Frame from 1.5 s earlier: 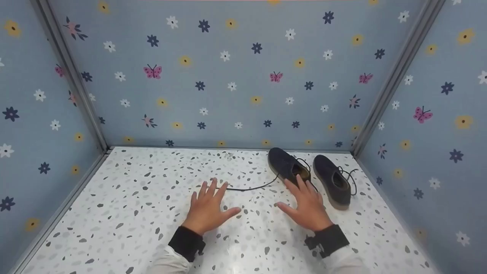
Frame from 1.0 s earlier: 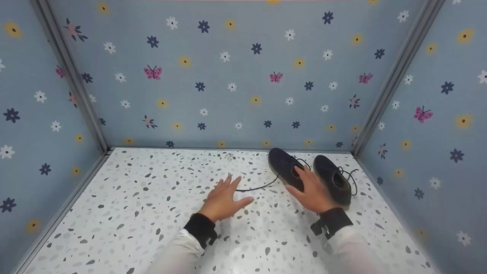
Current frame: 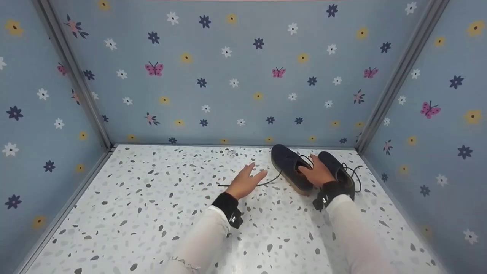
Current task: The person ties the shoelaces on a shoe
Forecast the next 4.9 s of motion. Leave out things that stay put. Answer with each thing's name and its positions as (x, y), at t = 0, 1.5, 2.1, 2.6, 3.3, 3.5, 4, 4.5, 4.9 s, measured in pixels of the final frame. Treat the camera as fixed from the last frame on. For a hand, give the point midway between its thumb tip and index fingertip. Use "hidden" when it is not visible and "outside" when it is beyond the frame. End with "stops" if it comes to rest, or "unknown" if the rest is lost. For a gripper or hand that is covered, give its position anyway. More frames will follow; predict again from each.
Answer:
navy suede shoe: (291, 168) (282, 165) (270, 168) (259, 169) (248, 175) (246, 182) (240, 197) (239, 199) (238, 203)
black shoelace: (278, 176) (273, 174) (273, 159) (265, 159) (251, 166) (248, 172) (241, 184) (238, 187) (239, 191)
left hand: (255, 163) (259, 181) (253, 169) (253, 167) (240, 183) (236, 189) (229, 199) (227, 201) (225, 207)
right hand: (301, 157) (295, 164) (278, 168) (267, 170) (258, 178) (255, 185) (247, 197) (244, 199) (245, 202)

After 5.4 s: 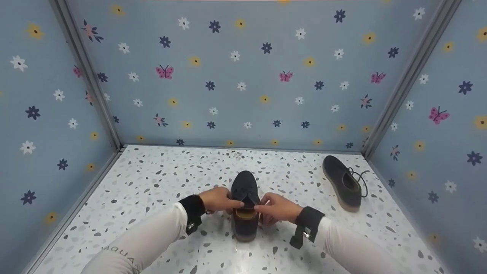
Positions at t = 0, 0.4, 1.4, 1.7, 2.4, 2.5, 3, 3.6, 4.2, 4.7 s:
black shoelace: (245, 193) (244, 192) (245, 193) (245, 193) (245, 193) (245, 193) (245, 193) (246, 193) (249, 193) (256, 193)
left hand: (231, 204) (219, 197) (201, 187) (203, 188) (205, 179) (205, 177) (215, 172) (232, 159) (240, 154) (257, 158)
right hand: (253, 204) (254, 205) (286, 202) (289, 203) (284, 203) (285, 202) (286, 204) (287, 190) (285, 186) (291, 173)

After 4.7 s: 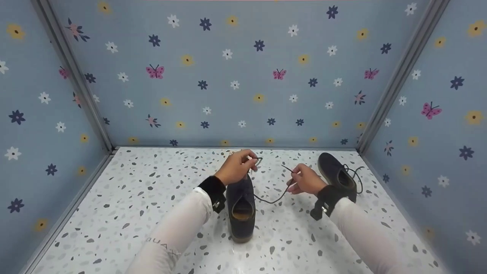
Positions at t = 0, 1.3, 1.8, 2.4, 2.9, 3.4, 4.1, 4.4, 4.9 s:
black shoelace: (252, 193) (254, 192) (256, 189) (257, 186) (255, 182) (254, 182) (255, 186) (255, 184) (255, 182)
left hand: (252, 158) (240, 179) (244, 181) (246, 184) (248, 185) (246, 185) (245, 184) stops
right hand: (286, 171) (274, 158) (267, 144) (260, 136) (253, 133) (254, 140) (259, 175) (254, 182) (256, 182)

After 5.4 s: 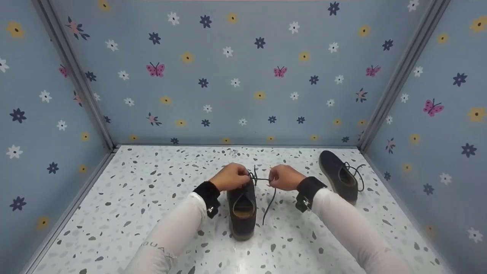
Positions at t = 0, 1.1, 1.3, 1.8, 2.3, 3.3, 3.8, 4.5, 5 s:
right hand: (267, 180) (281, 179) (283, 178) (277, 173) (268, 168) (251, 183) (247, 191) (245, 193) (261, 180)

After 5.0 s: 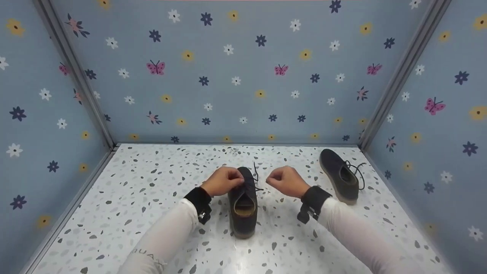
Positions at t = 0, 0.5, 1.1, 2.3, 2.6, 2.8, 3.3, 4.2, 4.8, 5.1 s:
left hand: (238, 179) (238, 179) (237, 180) (235, 183) (236, 182) (236, 180) (234, 173) (229, 166) (226, 162) (228, 160)
right hand: (262, 179) (259, 173) (248, 174) (246, 176) (255, 170) (258, 166) (264, 155) (258, 157) stops

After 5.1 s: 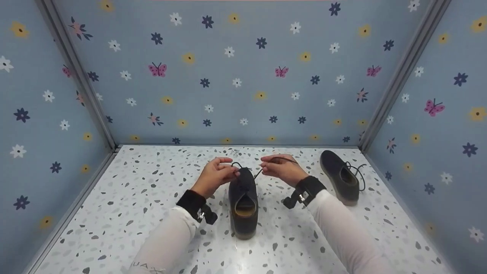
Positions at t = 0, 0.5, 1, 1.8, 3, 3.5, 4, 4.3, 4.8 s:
black shoelace: (254, 178) (254, 180) (251, 181) (248, 185) (246, 189) stops
left hand: (229, 161) (230, 164) (228, 161) (223, 162) (212, 170) (212, 172) (213, 174) (212, 176) (212, 178)
right hand: (257, 159) (258, 156) (261, 155) (264, 156) (279, 163) (282, 165) (285, 163) (288, 164) (292, 164)

